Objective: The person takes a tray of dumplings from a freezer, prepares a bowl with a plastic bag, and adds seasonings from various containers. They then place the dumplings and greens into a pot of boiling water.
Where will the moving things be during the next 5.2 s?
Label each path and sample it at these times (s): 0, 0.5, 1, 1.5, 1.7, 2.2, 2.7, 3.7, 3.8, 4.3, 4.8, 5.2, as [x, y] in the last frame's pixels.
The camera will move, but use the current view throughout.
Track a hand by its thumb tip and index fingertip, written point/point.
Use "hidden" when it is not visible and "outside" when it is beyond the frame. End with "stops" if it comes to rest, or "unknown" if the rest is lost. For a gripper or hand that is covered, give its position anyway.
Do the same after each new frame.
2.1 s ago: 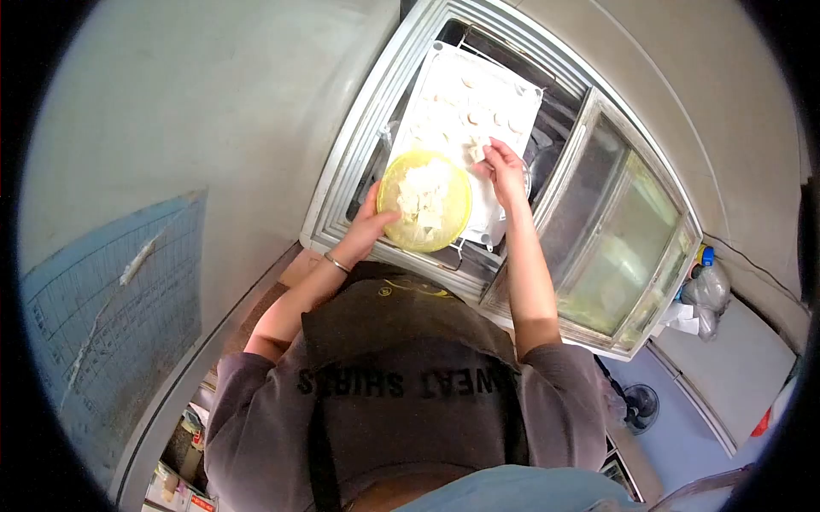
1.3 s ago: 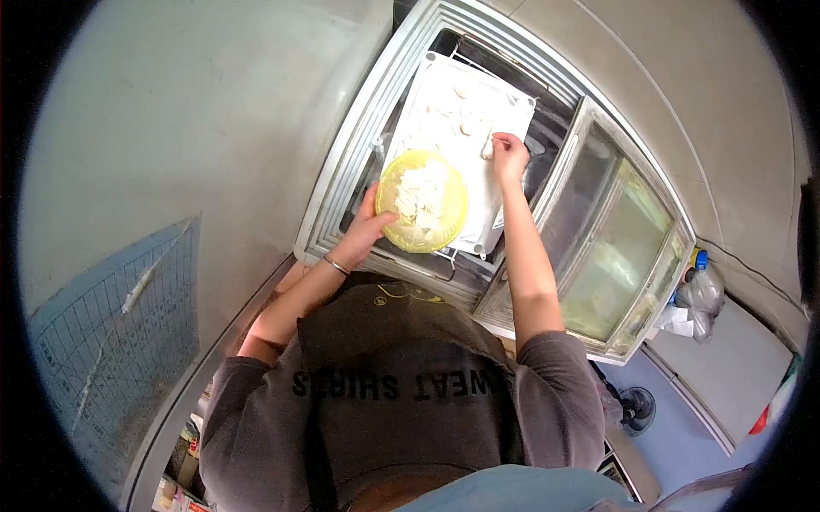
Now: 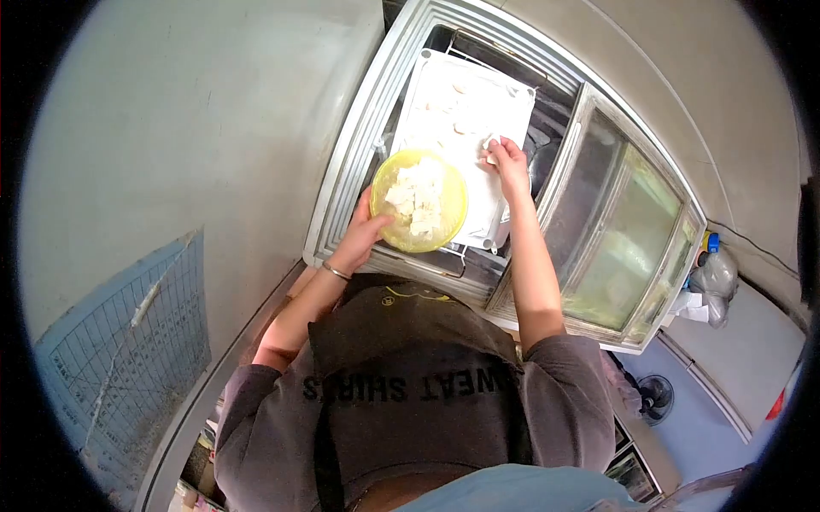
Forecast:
yellow plastic colander: [418, 201] [418, 199] [422, 201] [403, 206] [406, 207] [406, 208] [408, 207] [387, 262] [393, 271] [369, 332] [325, 431] [325, 491]
sliding glass freezer lid: [605, 220] [605, 220] [605, 220] [605, 220] [605, 220] [605, 220] [605, 220] [569, 154] [574, 145] [434, 212] [365, 459] hidden
left hand: [391, 217]/[381, 185] [390, 216]/[379, 182] [394, 220]/[384, 185] [376, 228]/[365, 194] [379, 228]/[366, 194] [379, 230]/[369, 195] [380, 228]/[370, 193] [360, 302]/[348, 252] [364, 316]/[350, 266] [359, 380]/[333, 349] [345, 465]/[322, 453] [345, 511]/[332, 504]
right hand: [492, 145]/[493, 143] [476, 134]/[477, 118] [474, 141]/[478, 119] [475, 153]/[482, 141] [471, 156]/[480, 143] [448, 151]/[452, 129] [449, 117]/[453, 105] [535, 209]/[545, 209] [530, 206]/[537, 209] [356, 153]/[384, 165] [351, 447]/[332, 447] [331, 498]/[325, 500]

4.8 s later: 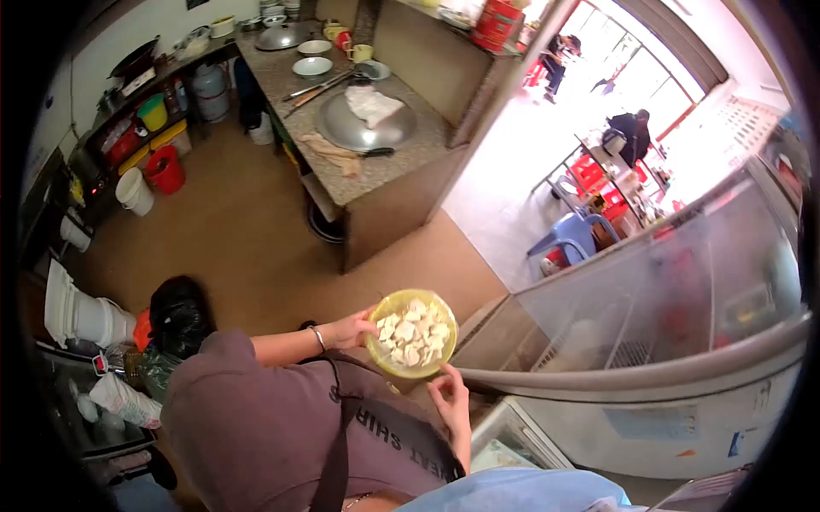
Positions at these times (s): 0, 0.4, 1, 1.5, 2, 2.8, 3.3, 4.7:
yellow plastic colander: [411, 333] [280, 189] [317, 14] outside hidden hidden outside outside
large white bowl: [313, 67] [313, 67] [313, 67] [313, 67] [313, 67] [313, 67] [313, 67] [305, 32]
left hand: [377, 335]/[392, 309] [245, 196]/[258, 179] [214, 110]/[217, 111] [232, 85]/[235, 87] [255, 62]/[257, 66] [276, 82]/[278, 84] [240, 71]/[238, 74] [305, 53]/[305, 55]
right hand: [434, 387]/[442, 369] [293, 220]/[296, 206] [319, 23]/[322, 19] outside [343, 14]/[348, 15] [291, 89]/[296, 88] [293, 66]/[288, 73] [299, 66]/[293, 70]

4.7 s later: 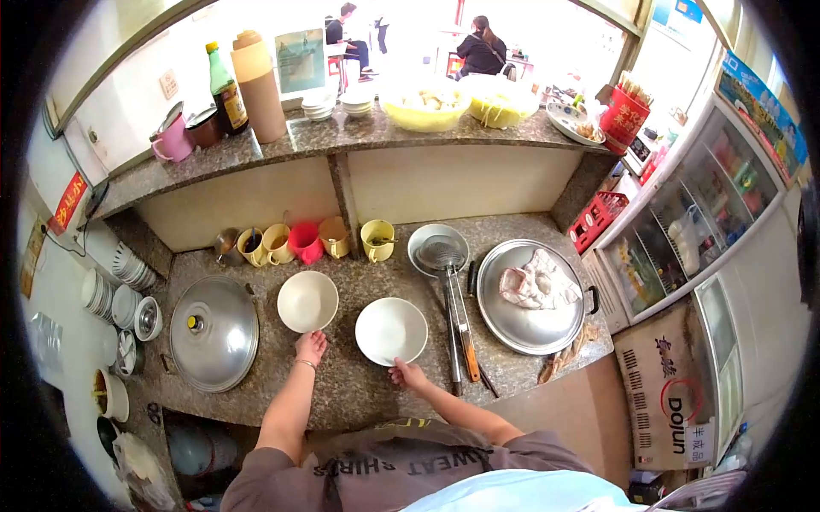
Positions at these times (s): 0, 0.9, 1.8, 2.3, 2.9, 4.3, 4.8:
large white bowl: [391, 332] [375, 342] [365, 342] stops
clear plastic bag: hidden hidden hidden hidden [61, 345] [294, 394] [356, 363]
left hand: [311, 328]/[316, 330] [291, 424]/[297, 426] [66, 367]/[66, 367] unknown
right hand: [396, 358]/[391, 371] [384, 370]/[381, 374] [176, 412]/[181, 411] [154, 397]/[160, 393] [133, 378]/[138, 379] [357, 385]/[351, 382] [383, 334]/[388, 329]

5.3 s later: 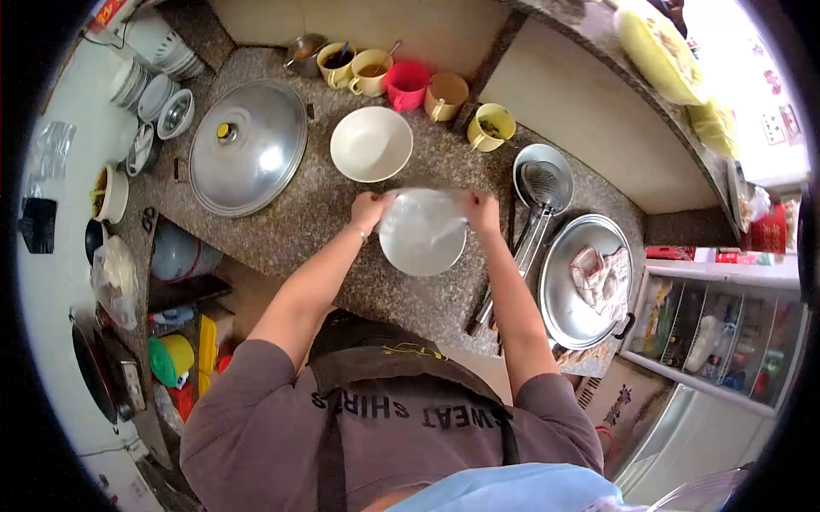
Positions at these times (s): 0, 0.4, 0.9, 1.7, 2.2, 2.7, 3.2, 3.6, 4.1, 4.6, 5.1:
clear plastic bag: [424, 223] [422, 218] [419, 237] [403, 256] stops
yellow mug of seasoning powder: [446, 96] [446, 96] [446, 96] [446, 96] [437, 121] [410, 199] [408, 218] [374, 213] [409, 236] [374, 215] [436, 151]
orange plastic spoon: hidden hidden hidden hidden hidden [431, 215] [428, 241] [470, 248] [424, 251] [463, 238] [450, 161]
left hand: [391, 196]/[384, 205] [382, 210]/[379, 220] [370, 258]/[371, 240] [424, 147]/[417, 131] [427, 143]/[431, 152] [377, 235]/[375, 230] [371, 248]/[369, 244] [348, 241]/[348, 237] [373, 258]/[366, 256] [345, 242]/[342, 239] [414, 168]/[418, 177]
right hand: [463, 197]/[465, 197] [465, 234]/[467, 234] [468, 259]/[471, 249] [451, 290]/[454, 283] [465, 300]/[477, 288] [436, 236]/[439, 224] [462, 252]/[450, 249] [485, 262]/[482, 257] [454, 262]/[446, 261] [482, 259]/[479, 254] [451, 240]/[468, 218]

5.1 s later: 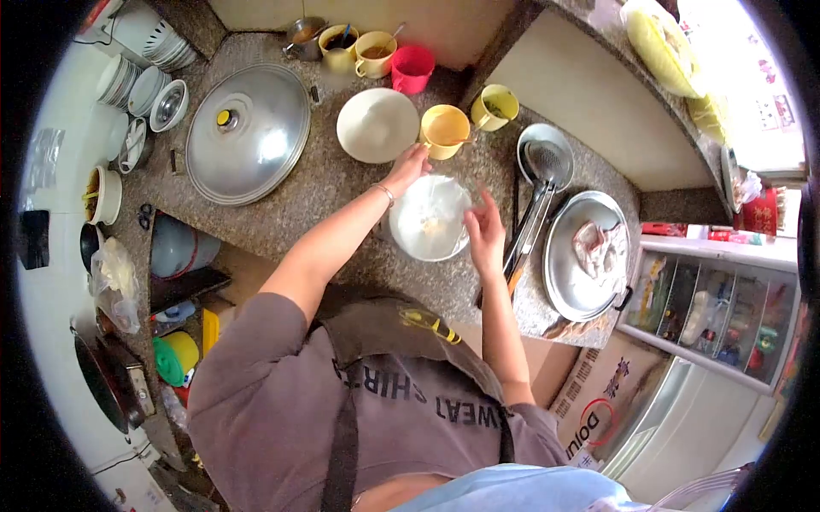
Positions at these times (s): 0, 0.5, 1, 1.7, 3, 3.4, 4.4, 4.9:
yellow mug of seasoning powder: [443, 131] [445, 86] stops
orange plastic spoon: [459, 141] [464, 92] stops
yellow mug of dark sauce: [340, 46] [340, 46] [336, 42] [331, 116] [364, 219] [400, 236] [368, 229] [350, 181]
dark plastic spoon: [346, 33] [346, 33] [346, 33] [358, 118] [461, 245] [436, 247] [470, 249] [378, 194]
left hand: [425, 148]/[429, 156] [403, 83]/[386, 71] [334, 54]/[337, 59] [291, 143]/[296, 153] [334, 243]/[336, 248] [368, 257]/[366, 260] [340, 256]/[343, 260] [308, 199]/[311, 209]
right hand: [468, 217]/[484, 196] [491, 262]/[502, 247] [486, 266]/[494, 254] [407, 177]/[412, 145] [484, 270]/[485, 264] [462, 259]/[462, 254] [496, 272]/[496, 266] [393, 212]/[397, 188]

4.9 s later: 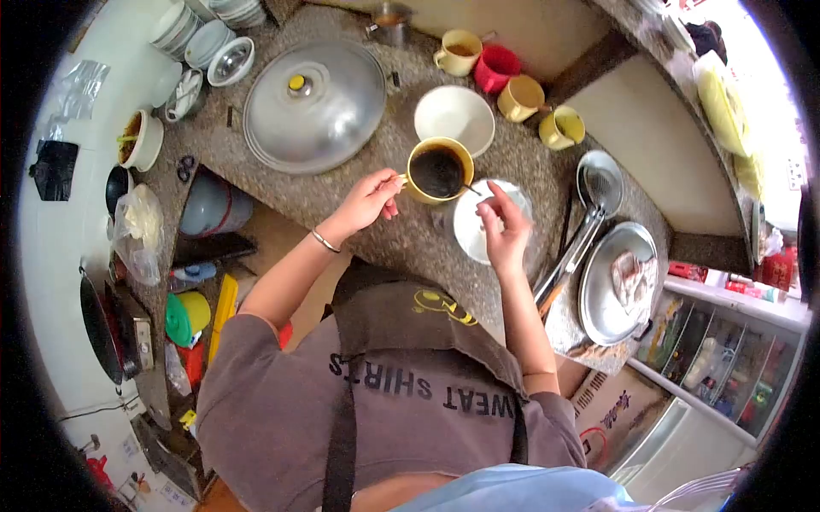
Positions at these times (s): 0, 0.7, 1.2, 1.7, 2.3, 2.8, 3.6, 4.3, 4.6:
yellow mug of dark sauce: [438, 170] [425, 37] stops
metal cup of brown sauce: [391, 23] [391, 23] [388, 20] [395, 81] [484, 246] [468, 237] [475, 245] [461, 236] [446, 229]
metal spoon: hidden [401, 14] [401, 14] [419, 92] [509, 262] [533, 259] [522, 254] [533, 252] [528, 246]
left hand: [398, 179]/[397, 190] [400, 37]/[398, 40] [373, 27]/[372, 34] [353, 98]/[354, 92] [451, 260]/[447, 256] [436, 255]/[431, 252] [444, 260]/[440, 254] [427, 253]/[422, 250] [411, 243]/[406, 239]
right hand: [484, 208]/[492, 187] [440, 212]/[448, 204] [438, 220]/[444, 213] [433, 168]/[465, 145] [526, 275]/[523, 268] [551, 296]/[550, 285] [541, 293]/[539, 281] [548, 296]/[547, 280] [545, 280]/[542, 269]

